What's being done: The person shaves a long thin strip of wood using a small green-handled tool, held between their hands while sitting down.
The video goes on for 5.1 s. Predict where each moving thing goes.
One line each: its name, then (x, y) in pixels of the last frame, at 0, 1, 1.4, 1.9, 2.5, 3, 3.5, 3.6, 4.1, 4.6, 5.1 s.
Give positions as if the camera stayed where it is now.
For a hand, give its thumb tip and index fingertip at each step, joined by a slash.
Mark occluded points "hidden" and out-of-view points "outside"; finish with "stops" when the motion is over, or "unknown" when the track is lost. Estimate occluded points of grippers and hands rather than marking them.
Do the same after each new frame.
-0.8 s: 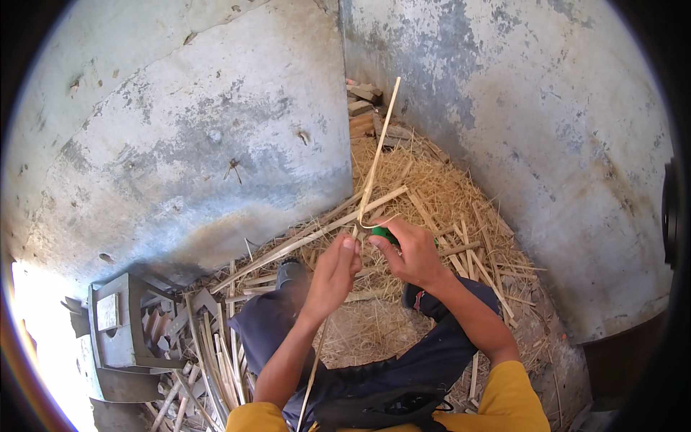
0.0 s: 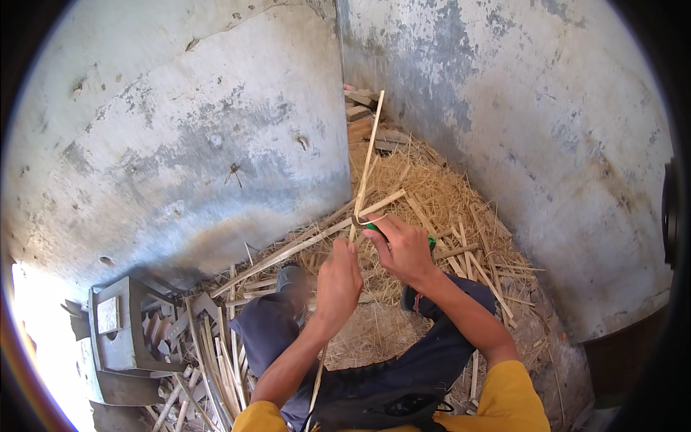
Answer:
long thin bamboo strip: (352, 237) (358, 239) (364, 243) (356, 240) (353, 241) (354, 240) (355, 240) (355, 241) (353, 251) (355, 250) (358, 241)
green utility knife: (382, 230) (398, 226) (406, 223) (403, 227) (411, 227) (397, 228) (387, 233) (386, 234) stops
left hand: (354, 248)/(350, 250) (362, 250)/(355, 252) (360, 251)/(364, 263) (356, 246)/(358, 255) (361, 245)/(356, 246) (357, 246)/(353, 253) (361, 248)/(356, 252) (360, 247)/(355, 252) (356, 256)/(348, 260) (358, 254)/(350, 258) (359, 243)/(356, 249)
right hand: (367, 233)/(369, 219) (372, 227)/(373, 223) (378, 226)/(380, 227) (374, 227)/(371, 221) (386, 230)/(372, 220) (387, 221)/(378, 226) (375, 233)/(377, 230) (374, 233)/(377, 231) (368, 242)/(377, 238) (368, 243)/(377, 240) (372, 227)/(374, 242)

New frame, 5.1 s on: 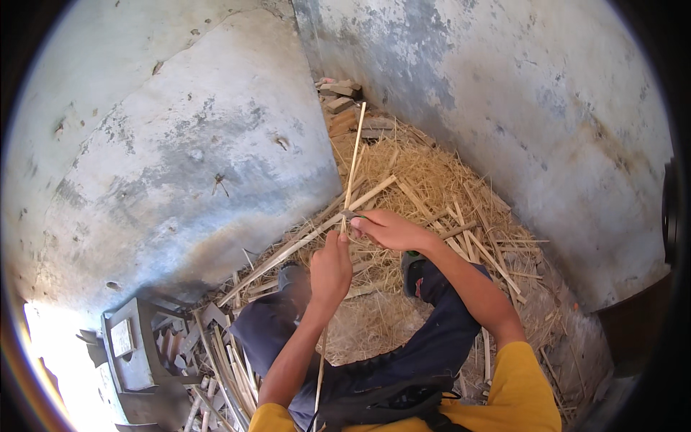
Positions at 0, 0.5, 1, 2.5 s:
green utility knife: (365, 221) (369, 214) (373, 216) (382, 207)
left hand: (343, 237)/(342, 243) (342, 237)/(342, 237) (343, 240)/(343, 241) (344, 239)/(356, 241)
right hand: (353, 219)/(359, 234) (348, 222)/(346, 219) (347, 224)/(348, 223) (354, 204)/(349, 193)

